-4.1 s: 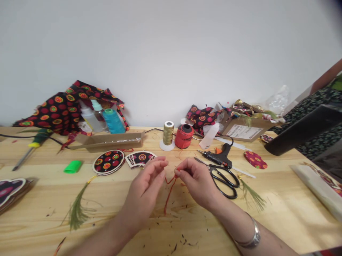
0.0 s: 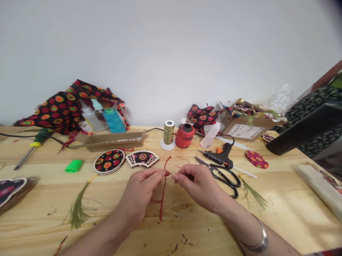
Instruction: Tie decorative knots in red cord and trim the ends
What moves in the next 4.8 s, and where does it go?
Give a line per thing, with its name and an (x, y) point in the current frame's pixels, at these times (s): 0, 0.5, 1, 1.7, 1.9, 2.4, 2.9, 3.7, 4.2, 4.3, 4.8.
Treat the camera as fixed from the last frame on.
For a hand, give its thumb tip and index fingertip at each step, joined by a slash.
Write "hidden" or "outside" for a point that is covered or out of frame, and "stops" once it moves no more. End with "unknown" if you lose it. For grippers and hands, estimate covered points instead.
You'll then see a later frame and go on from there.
short red cord: (166, 179) (166, 181) (170, 178) (174, 177) (175, 177) (173, 178) (175, 177) (174, 177) (173, 177) (173, 178) (173, 173)
left hand: (165, 172)/(169, 177) (164, 167)/(168, 173) (170, 172)/(172, 183) (175, 176)/(179, 183) (174, 176)/(179, 184) (173, 176)/(177, 183) (175, 176)/(173, 192) (175, 177)/(178, 176) (173, 177)/(177, 176) (173, 177)/(177, 178) (168, 171)/(170, 169)
right hand: (173, 175)/(180, 188) (160, 226)/(166, 227) (173, 168)/(167, 171) (174, 168)/(169, 174) (174, 168)/(169, 173) (171, 173)/(172, 176) (173, 171)/(177, 176) (173, 172)/(175, 177) (172, 174)/(175, 177) (173, 174)/(175, 177) (179, 168)/(178, 173)

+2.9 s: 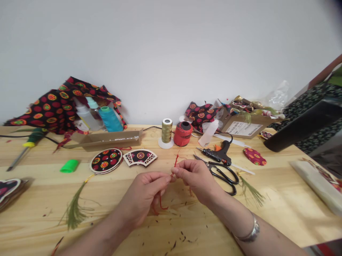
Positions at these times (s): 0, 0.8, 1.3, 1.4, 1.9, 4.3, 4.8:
short red cord: (173, 176) (172, 176) (171, 176) (171, 176) (171, 172) (180, 166) (181, 166)
left hand: (172, 175)/(171, 190) (173, 175)/(176, 175) (171, 175)/(175, 175) (171, 175)/(175, 176) (166, 170)/(168, 167) unknown
right hand: (171, 170)/(175, 175) (171, 170)/(173, 175) (170, 172)/(173, 175) (171, 172)/(173, 175) (177, 166)/(176, 171) (182, 157)/(187, 164) (182, 158)/(187, 164)

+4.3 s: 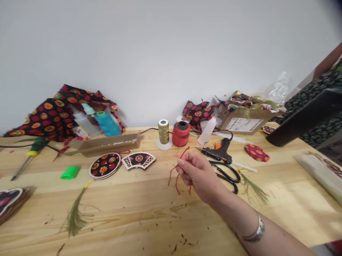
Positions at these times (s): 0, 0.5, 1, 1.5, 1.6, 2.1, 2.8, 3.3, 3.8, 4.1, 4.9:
short red cord: (177, 168) (178, 168) (177, 169) (175, 171) (176, 171) (173, 171) (170, 191) (171, 179) stops
right hand: (178, 159)/(184, 166) (178, 160)/(184, 166) (178, 162)/(183, 167) (175, 166)/(181, 171) (175, 166)/(181, 171) (170, 166)/(177, 172) (169, 186)/(176, 188) (169, 175)/(174, 179) (169, 174)/(174, 177) (167, 173)/(175, 177) (167, 174)/(173, 179)

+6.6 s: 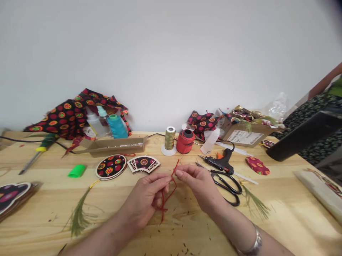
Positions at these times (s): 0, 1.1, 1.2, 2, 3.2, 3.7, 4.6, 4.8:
short red cord: (173, 180) (174, 183) (173, 183) (176, 181) (176, 178) (175, 176) (183, 176) (181, 179)
left hand: (172, 177)/(172, 181) (175, 180)/(177, 186) (174, 180)/(176, 185) (175, 182)/(178, 185) (173, 178)/(174, 181) (171, 175)/(170, 181) (176, 188)/(178, 194) (166, 175)/(166, 174)
right hand: (176, 171)/(175, 174) (173, 174)/(173, 185) (172, 178)/(170, 185) (178, 176)/(179, 182) (181, 172)/(182, 178) (182, 171)/(182, 178) (183, 168)/(187, 177) (180, 171)/(186, 179)

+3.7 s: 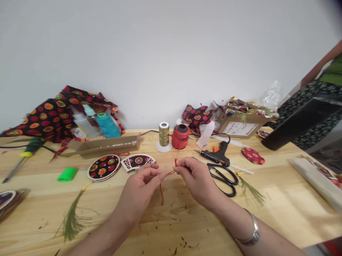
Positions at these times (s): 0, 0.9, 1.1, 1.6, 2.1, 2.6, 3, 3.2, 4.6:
short red cord: (170, 173) (177, 172) (175, 175) (173, 178) (170, 178) (170, 179) (169, 177) (167, 174) (172, 181)
left hand: (165, 172)/(165, 178) (171, 185)/(173, 191) (159, 173)/(160, 171) (171, 179)/(175, 172) (171, 179)/(173, 180) (170, 181)/(174, 182) (167, 178)/(170, 180) (165, 174)/(167, 176) (170, 181)/(172, 184)
right hand: (177, 167)/(177, 174) (176, 165)/(181, 173) (174, 167)/(180, 175) (170, 173)/(175, 179) (168, 176)/(172, 180) (166, 175)/(173, 179) (168, 171)/(171, 179) (171, 172)/(170, 180) (170, 171)/(174, 175)

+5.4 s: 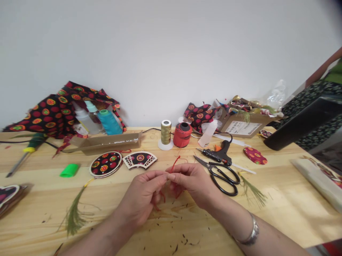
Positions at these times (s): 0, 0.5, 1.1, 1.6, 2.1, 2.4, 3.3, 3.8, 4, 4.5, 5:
short red cord: (170, 175) (170, 177) (172, 176) (174, 176) (174, 174) (176, 173) (182, 169) (177, 172) (176, 174) stops
left hand: (169, 175)/(172, 179) (170, 175)/(167, 187) (169, 173)/(169, 184) (172, 178)/(172, 184) (175, 181)/(172, 187) (177, 187)/(178, 198) (169, 183)/(173, 186) (173, 177)/(177, 167) (174, 178)/(178, 173) (172, 178)/(175, 181) (171, 176)/(174, 177)
right hand: (167, 174)/(165, 177) (167, 173)/(172, 178) (173, 171)/(176, 177) (174, 172)/(176, 178) (175, 169)/(178, 176) (176, 167)/(179, 175) (181, 161)/(186, 168) (173, 172)/(179, 180) (173, 173)/(178, 179) (171, 175)/(175, 179) (173, 170)/(173, 179)

